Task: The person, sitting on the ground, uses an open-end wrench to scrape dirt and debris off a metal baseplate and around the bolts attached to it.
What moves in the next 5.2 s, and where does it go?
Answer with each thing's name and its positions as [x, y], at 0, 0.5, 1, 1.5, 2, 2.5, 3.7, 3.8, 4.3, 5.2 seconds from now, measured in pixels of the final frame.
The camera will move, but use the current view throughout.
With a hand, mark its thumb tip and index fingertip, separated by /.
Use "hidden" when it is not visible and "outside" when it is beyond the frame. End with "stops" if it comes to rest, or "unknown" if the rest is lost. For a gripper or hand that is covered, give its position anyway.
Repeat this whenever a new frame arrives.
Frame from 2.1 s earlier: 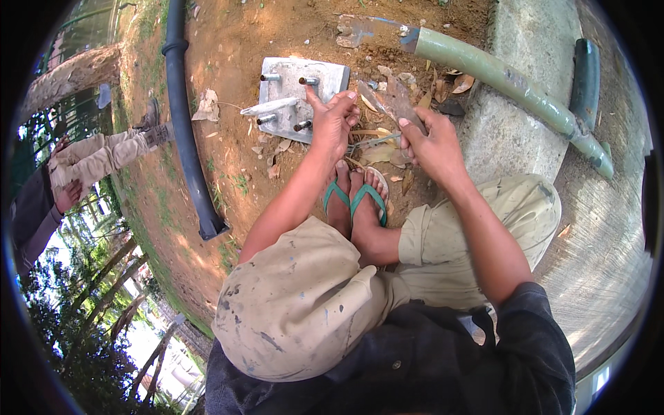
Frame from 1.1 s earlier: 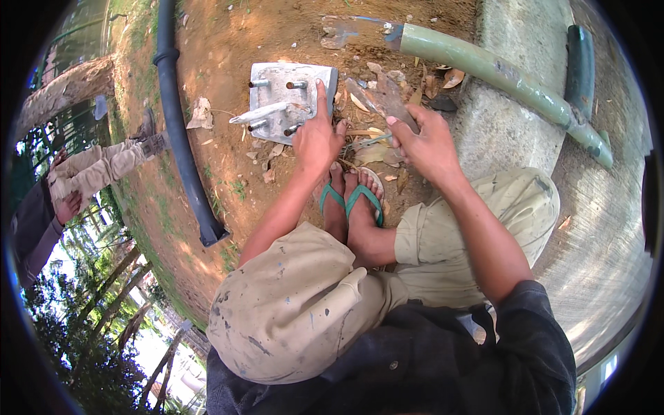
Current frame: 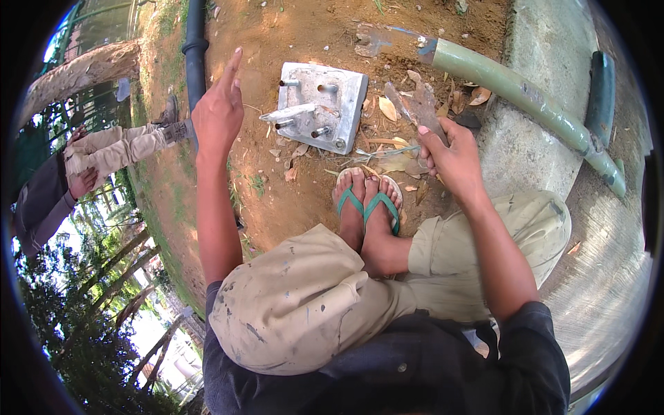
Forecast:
left hand: [237, 84]/[238, 53] [255, 121]/[282, 83] [272, 100]/[292, 78] [279, 112]/[287, 81] [273, 114]/[275, 82] [260, 115]/[285, 83] [284, 149]/[276, 123] [287, 151]/[279, 125] [305, 148]/[282, 123] [300, 156]/[288, 126]

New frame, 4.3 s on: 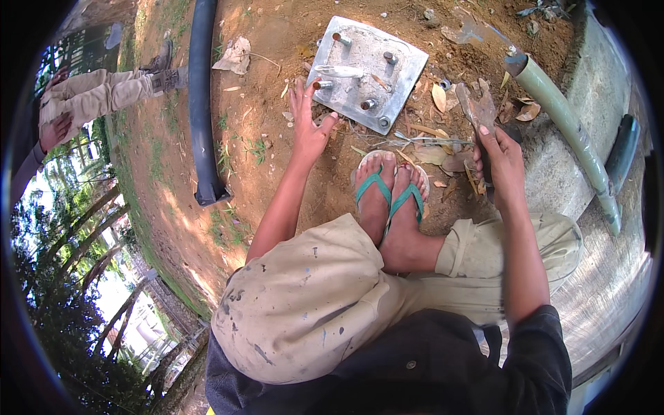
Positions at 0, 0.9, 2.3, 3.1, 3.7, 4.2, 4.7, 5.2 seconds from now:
rusty open-end wrench: [485, 124] [485, 125] [483, 124] [483, 125] [483, 125] [479, 126] [463, 136] [467, 126]
left hand: [336, 116]/[314, 82] [328, 124]/[327, 87] [347, 124]/[319, 89] [350, 121]/[316, 92] [369, 142]/[357, 104] [369, 142]/[358, 105] [384, 141]/[373, 120] [404, 141]/[406, 126]
right hand: [481, 127]/[477, 143] [482, 128]/[476, 141] [481, 128]/[476, 142] [480, 129]/[475, 144] [481, 129]/[476, 145] [474, 130]/[471, 146] [458, 143]/[471, 144] [463, 139]/[473, 140]

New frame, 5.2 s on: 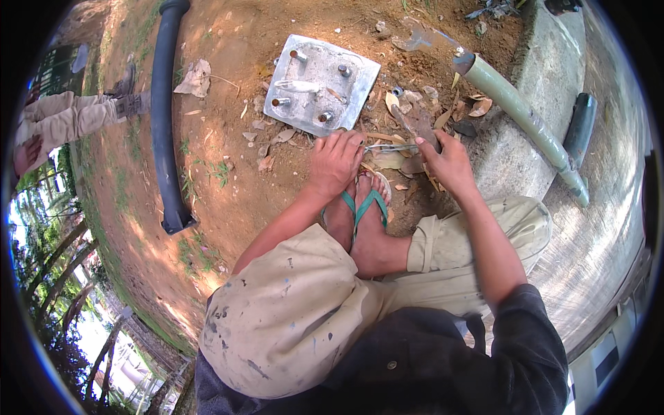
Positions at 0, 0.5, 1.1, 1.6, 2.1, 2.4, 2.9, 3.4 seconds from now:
rusty open-end wrench: [421, 128] [417, 133] [440, 117] [440, 129] stops
left hand: [361, 149]/[362, 135] [362, 150]/[365, 132] [263, 228]/[252, 217] [276, 291]/[260, 279] [229, 352]/[216, 329] [225, 344]/[224, 324] [190, 320]/[205, 317] [263, 325]/[271, 323]
right hand: [419, 141]/[428, 141] [413, 141]/[426, 143] [427, 130]/[439, 119] [447, 135]/[461, 114] [507, 291]/[520, 255] [490, 281]/[487, 240] [432, 318]/[428, 288] [424, 372]/[432, 328]

